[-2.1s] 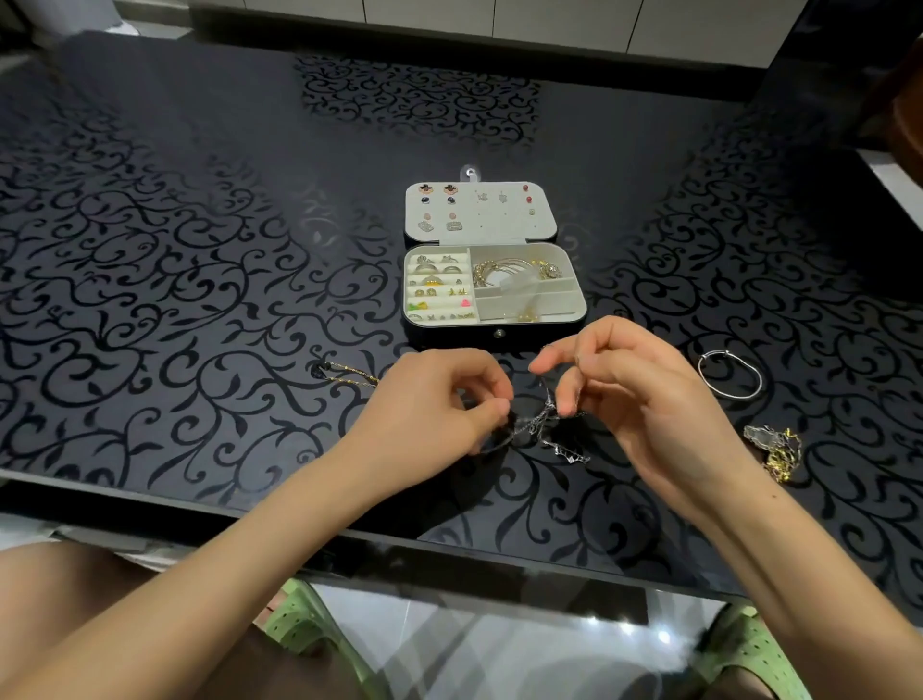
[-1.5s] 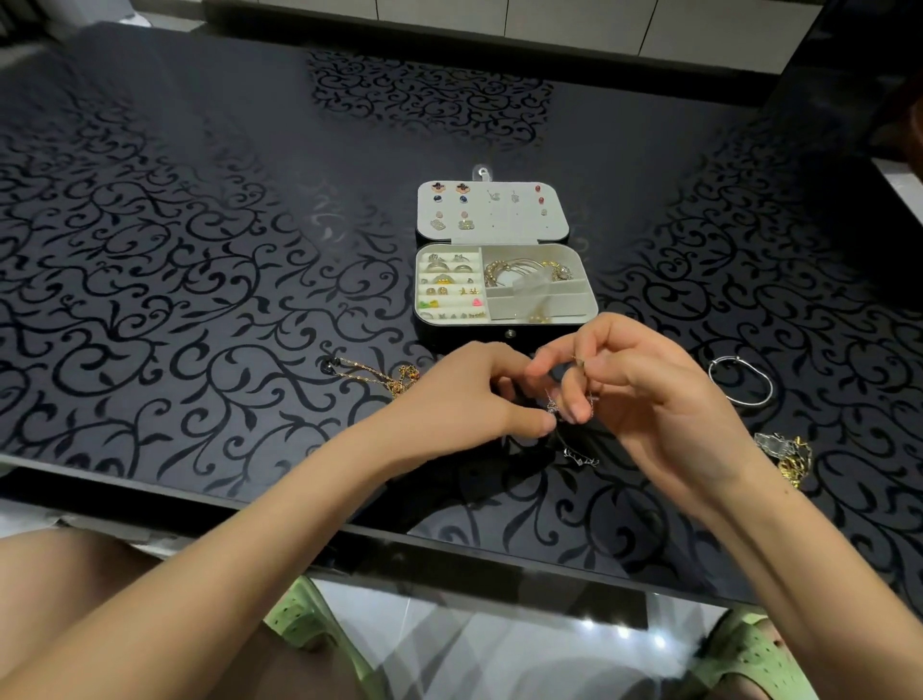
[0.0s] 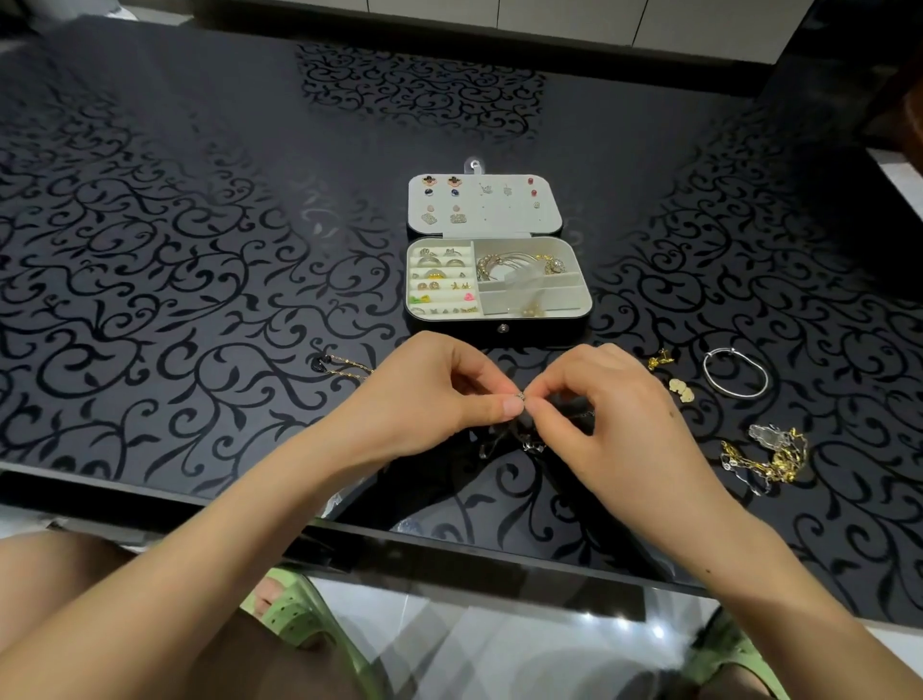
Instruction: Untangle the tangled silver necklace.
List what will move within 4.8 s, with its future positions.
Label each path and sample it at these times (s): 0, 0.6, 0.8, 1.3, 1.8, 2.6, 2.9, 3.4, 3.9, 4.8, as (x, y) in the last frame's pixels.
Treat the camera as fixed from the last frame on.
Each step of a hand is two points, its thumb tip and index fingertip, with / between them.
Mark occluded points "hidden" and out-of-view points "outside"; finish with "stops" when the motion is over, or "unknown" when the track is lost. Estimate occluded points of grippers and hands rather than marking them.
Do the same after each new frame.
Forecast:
thin silver chain necklace: (524, 410) (527, 427) (526, 417) (526, 409) (533, 410) (533, 405) (529, 415) (526, 404) (542, 378) (555, 395)
silver necklace with pendant: (526, 442) (527, 443) (528, 442) (521, 440) (536, 433) (534, 435) (532, 438) (526, 432) (537, 407) (545, 426)
left hand: (530, 403)/(531, 403) (530, 412)/(531, 410) (526, 411)/(535, 408) (531, 402)/(532, 402) (522, 401)/(521, 405) (529, 391)/(520, 361) (520, 396)/(524, 376) (519, 390)/(502, 365) (523, 370)/(509, 358) (529, 400)/(514, 416)
right hand: (521, 400)/(524, 408) (535, 406)/(538, 415) (526, 400)/(532, 411) (522, 403)/(538, 414) (551, 404)/(541, 403) (533, 401)/(528, 410) (531, 403)/(530, 416) (531, 422)/(525, 438) (569, 395)/(580, 394) (578, 344)/(598, 348)

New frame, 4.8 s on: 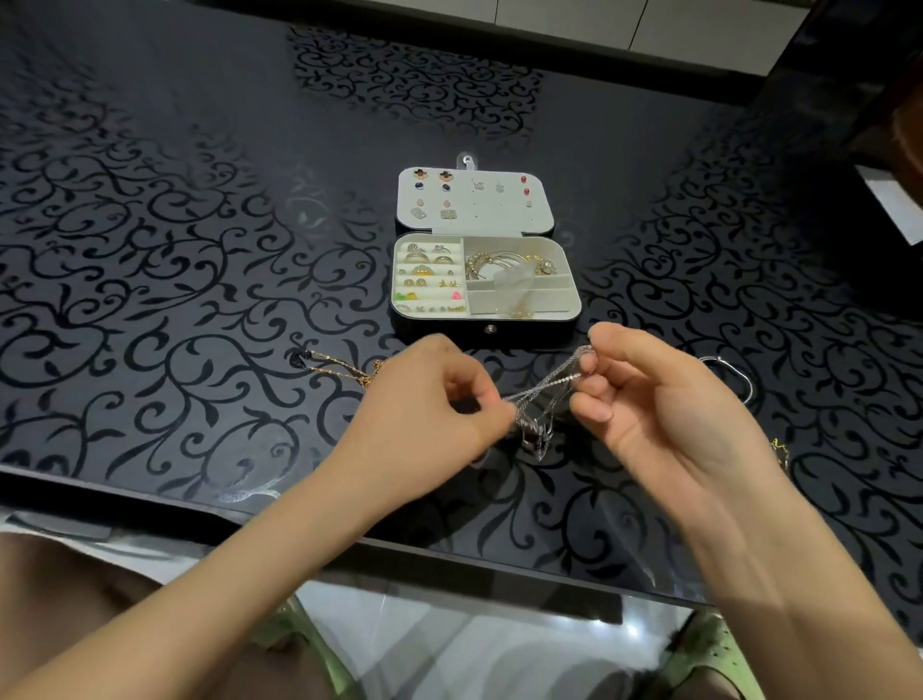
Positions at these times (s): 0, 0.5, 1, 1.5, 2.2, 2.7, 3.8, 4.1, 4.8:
thin silver chain necklace: (545, 397) (547, 397) (537, 398) (529, 408) (546, 440) (519, 426) (538, 452) (537, 458) (563, 435)
silver necklace with pendant: (534, 429) (528, 401) (523, 399) (513, 402) (492, 419) (484, 435) (496, 452) (530, 456) (539, 441)
left hand: (518, 401)/(502, 417) (500, 311)/(485, 340) (482, 275)/(516, 306) (481, 279)/(492, 362) (462, 332)/(459, 403) (461, 472)/(401, 467) (482, 428)/(448, 438) (543, 453)/(537, 439) (526, 448)/(520, 459)
right hand: (571, 345)/(592, 350) (559, 383)/(544, 374) (537, 422)/(530, 395) (526, 429)/(527, 435) (546, 418)/(561, 438) (548, 418)/(553, 427) (559, 434)/(559, 438) (537, 465)/(548, 478) (582, 398)/(588, 428)

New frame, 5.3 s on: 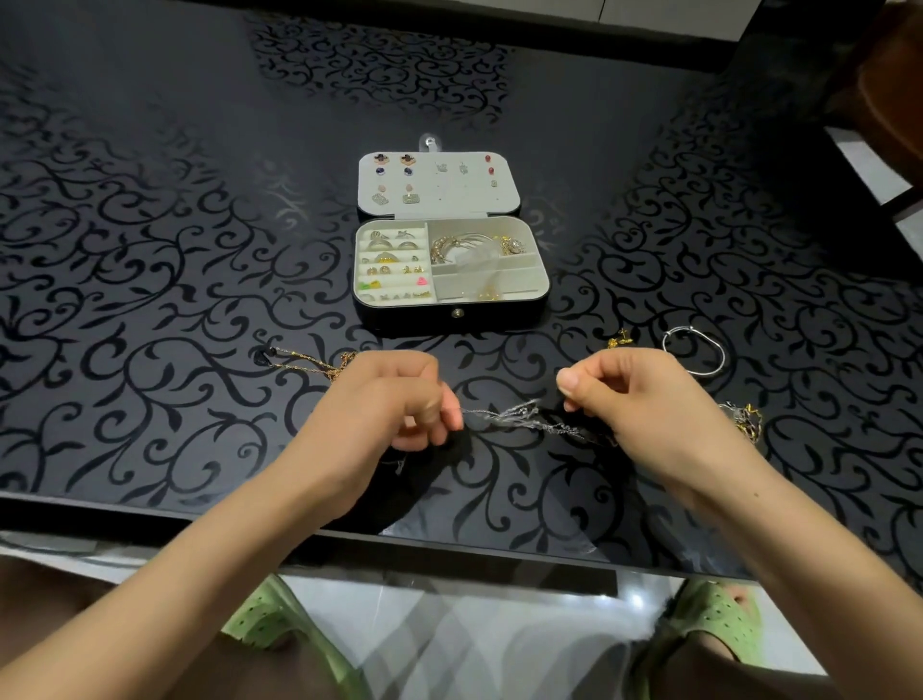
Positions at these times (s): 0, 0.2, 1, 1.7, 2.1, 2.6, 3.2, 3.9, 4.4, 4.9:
thin silver chain necklace: (531, 420) (528, 429) (500, 430) (518, 423) (511, 427) (539, 420) (553, 418) (540, 409) (567, 404) (606, 380)
silver necklace with pendant: (476, 417) (476, 422) (466, 437) (512, 424) (453, 443) (461, 414) (452, 413) (437, 410) (436, 411) (445, 373)
left hand: (430, 429)/(414, 423) (440, 426)/(425, 428) (449, 468)/(429, 475) (521, 427)/(513, 423) (472, 399)/(483, 406) (449, 342)/(454, 361) (432, 294)/(439, 318) (437, 264)/(435, 285) (365, 259)/(368, 282) (352, 256)/(356, 270)
right hand: (552, 363)/(564, 409) (545, 369)/(539, 388) (500, 418)/(505, 437) (510, 405)/(510, 422) (520, 440)/(520, 444) (543, 402)/(562, 432) (557, 382)/(576, 420) (559, 429)/(571, 415) (633, 346)/(632, 380) (660, 329)/(668, 340)

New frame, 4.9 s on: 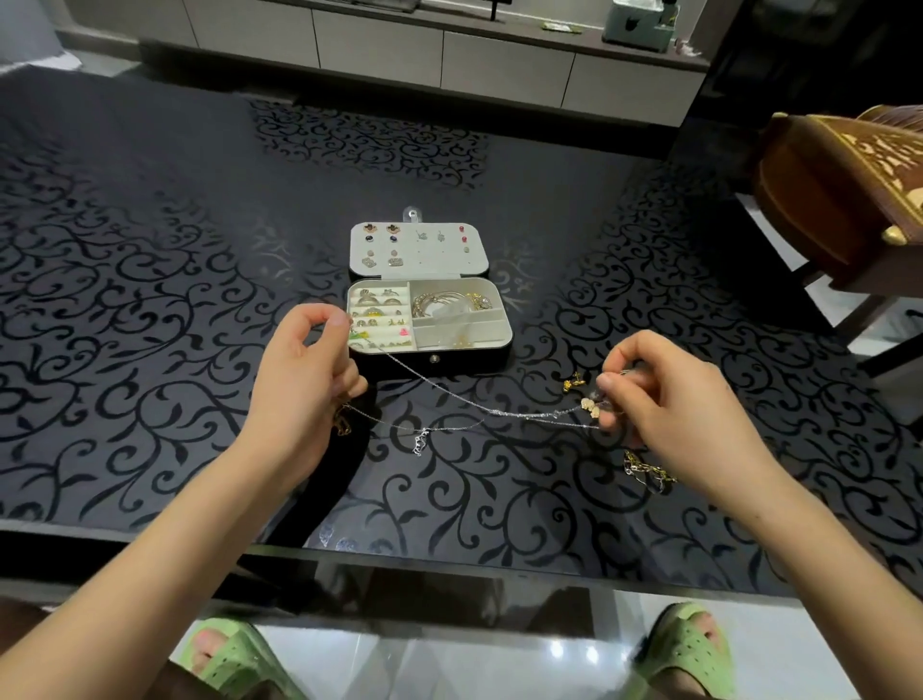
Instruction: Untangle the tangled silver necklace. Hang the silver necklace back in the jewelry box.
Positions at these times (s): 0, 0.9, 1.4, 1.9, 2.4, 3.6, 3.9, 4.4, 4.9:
thin silver chain necklace: (555, 416) (568, 441) (555, 402) (605, 322) (759, 287) (625, 208) (605, 213) (542, 254) (489, 143)
left hand: (345, 315)/(348, 326) (317, 316)/(321, 328) (352, 330)/(361, 344) (349, 334)/(360, 350) (348, 340)/(358, 351) (626, 233)/(645, 257) (459, 313)/(463, 318) (505, 146)/(508, 151) (516, 46)/(526, 24)
right hand: (596, 373)/(601, 382) (656, 430)/(649, 387) (611, 339)/(578, 276) (676, 182)/(671, 113) (777, 77)/outside (600, 174)/(543, 71) (683, 138)/(654, 39) (570, 278)/(526, 278) (489, 75)/(480, 83)

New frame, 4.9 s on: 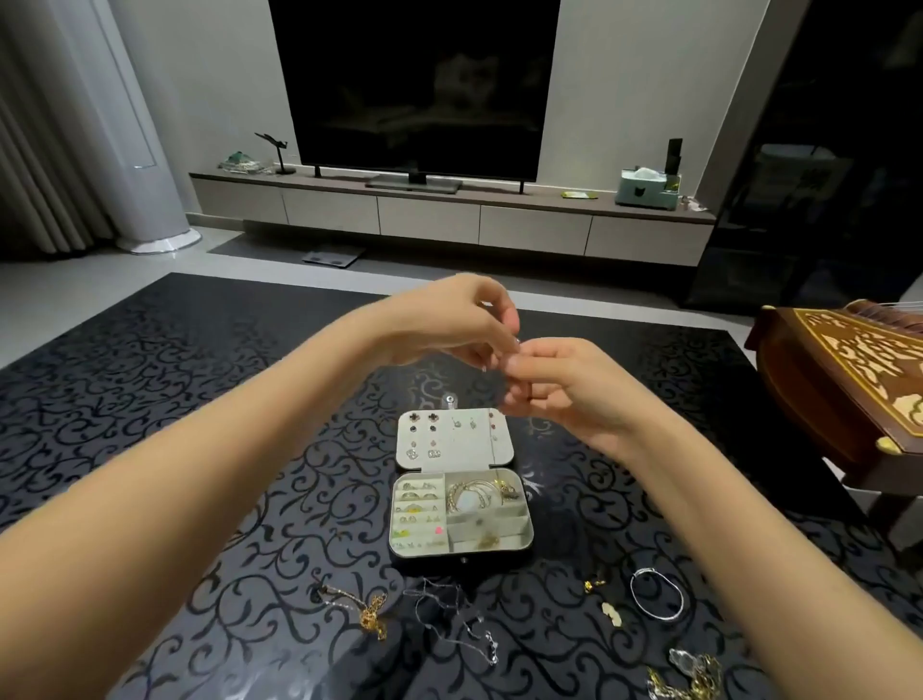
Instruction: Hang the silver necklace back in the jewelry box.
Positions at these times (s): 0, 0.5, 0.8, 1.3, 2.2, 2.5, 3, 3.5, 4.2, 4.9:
thin silver chain necklace: (498, 411) (527, 436) (527, 442) (526, 450) (541, 454) (548, 456) (514, 386) (498, 357) (491, 371) (500, 417)
black jewelry box with white lining: (459, 483) (460, 480) (466, 484) (459, 482) (450, 477) (459, 502) (462, 504) (460, 497) (457, 484) (455, 481)
left hand: (514, 349)/(521, 335) (417, 386)/(418, 386) (412, 395)/(424, 389) (425, 406)/(440, 383) (427, 396)/(432, 381) (425, 427)/(433, 408) (473, 444)/(475, 435) (493, 462)/(486, 444) (460, 476)/(476, 458) (465, 461)/(474, 455)
right hand: (496, 369)/(491, 374) (518, 376)/(525, 389) (460, 386)/(455, 393) (469, 378)/(463, 389) (464, 412)/(460, 424) (520, 376)/(509, 383) (512, 305)/(500, 311) (501, 293)/(488, 296) (504, 304)/(491, 308) (500, 383)/(496, 392)

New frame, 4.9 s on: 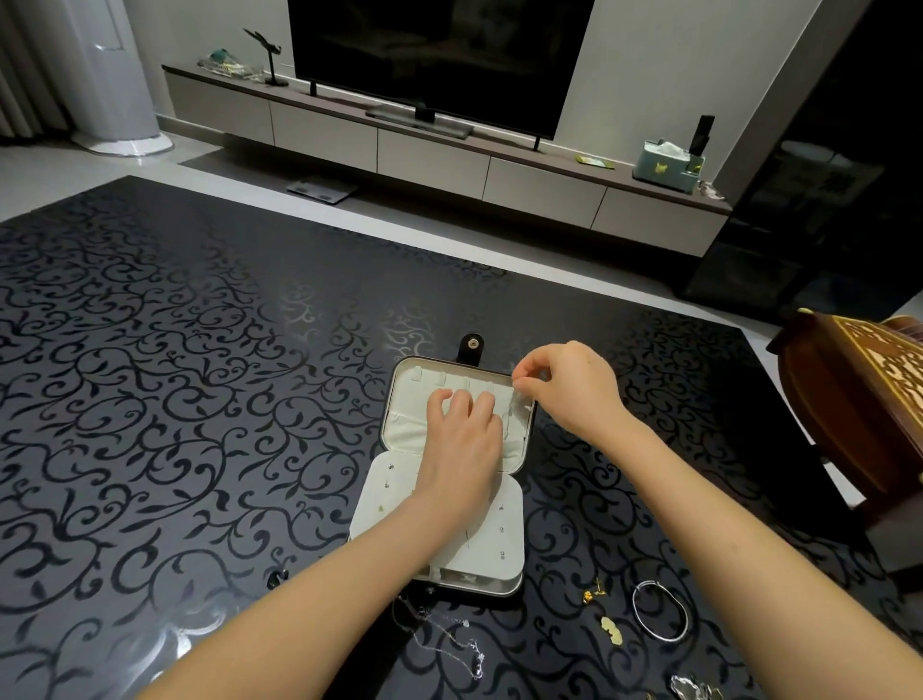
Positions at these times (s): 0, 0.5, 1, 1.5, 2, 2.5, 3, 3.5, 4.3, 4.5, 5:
black jewelry box with white lining: (447, 478) (445, 481) (444, 481) (440, 482) (444, 480) (440, 480) (442, 479) (452, 460) (459, 456) (453, 467) (457, 495)
left hand: (464, 458)/(475, 452) (467, 476)/(481, 460) (489, 464)/(510, 412) (492, 451)/(498, 382) (501, 447)/(504, 376) (484, 462)/(489, 445) (491, 450)/(499, 450) (483, 422)/(499, 413) (439, 404)/(450, 403) (424, 408)/(436, 403) (404, 462)/(421, 456)
right hand: (516, 372)/(510, 382) (526, 378)/(517, 380) (520, 390)/(508, 384) (519, 391)/(517, 395) (532, 387)/(536, 393) (515, 408)/(520, 381) (519, 423)/(512, 374) (532, 399)/(511, 356) (530, 413)/(519, 402) (502, 505)/(502, 504) (473, 624)/(483, 641)

